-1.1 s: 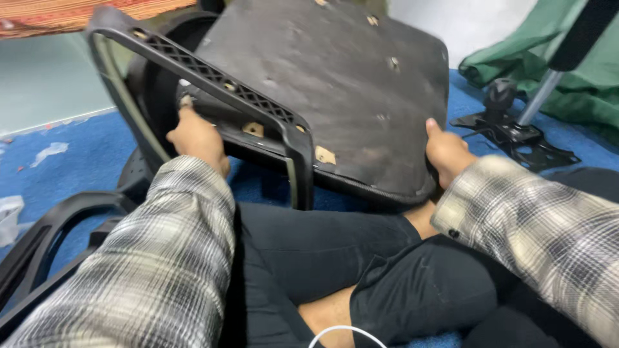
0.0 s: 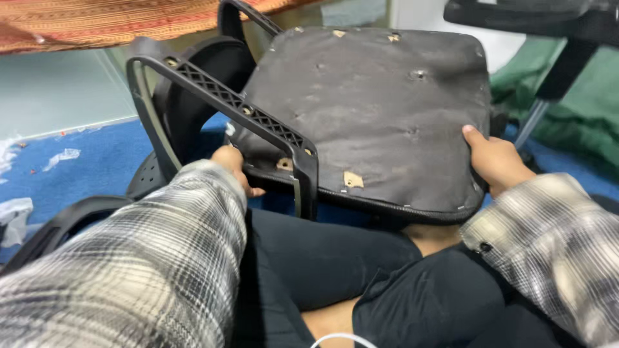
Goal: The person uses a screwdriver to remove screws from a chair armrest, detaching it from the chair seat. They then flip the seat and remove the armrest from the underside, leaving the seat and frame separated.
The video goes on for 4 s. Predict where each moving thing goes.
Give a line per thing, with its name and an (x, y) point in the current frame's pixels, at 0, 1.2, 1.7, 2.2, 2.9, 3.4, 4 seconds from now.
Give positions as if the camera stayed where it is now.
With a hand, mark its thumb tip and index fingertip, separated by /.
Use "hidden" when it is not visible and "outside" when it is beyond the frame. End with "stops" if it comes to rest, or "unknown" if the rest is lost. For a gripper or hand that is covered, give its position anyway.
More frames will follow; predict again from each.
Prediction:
black padded chair seat: (363, 118) (388, 129) (381, 134) (362, 147) (268, 120) (248, 134) (254, 130)
black chair backrest frame with armrests: (222, 102) (222, 102) (222, 102) (222, 102) (222, 102) (183, 127) (198, 113)
left hand: (226, 154)/(243, 164) (262, 144)/(283, 164) (257, 142)/(275, 163) (242, 138)/(245, 159) (100, 88)/(146, 83) (164, 87)/(127, 95) (179, 95)/(197, 99)
right hand: (454, 120)/(463, 136) (503, 124)/(510, 148) (484, 136)/(477, 156) (450, 153)/(462, 165) (371, 154)/(376, 172) (334, 178)/(345, 187) (387, 161)/(370, 182)

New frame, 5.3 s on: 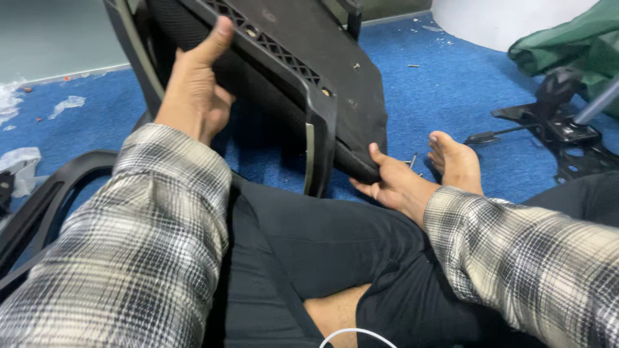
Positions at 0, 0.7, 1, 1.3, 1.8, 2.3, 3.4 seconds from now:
black padded chair seat: (285, 68) (288, 75) (289, 69) (283, 73) (317, 77) (308, 77) (300, 64)
black chair backrest frame with armrests: (235, 24) (241, 29) (244, 30) (247, 36) (286, 29) (272, 37) (266, 41)
left hand: (223, 25)/(206, 25) (225, 13)/(165, 19) (222, 8)/(177, 11) (230, 19)/(185, 24) (287, 24)/(223, 35) (260, 23)/(215, 31) (260, 29)/(221, 29)
right hand: (375, 146)/(362, 156) (353, 149)/(349, 175) (386, 142)/(400, 157) (407, 174)/(405, 160) (459, 134)/(445, 141) (438, 138)/(428, 155) (424, 169)/(430, 162)

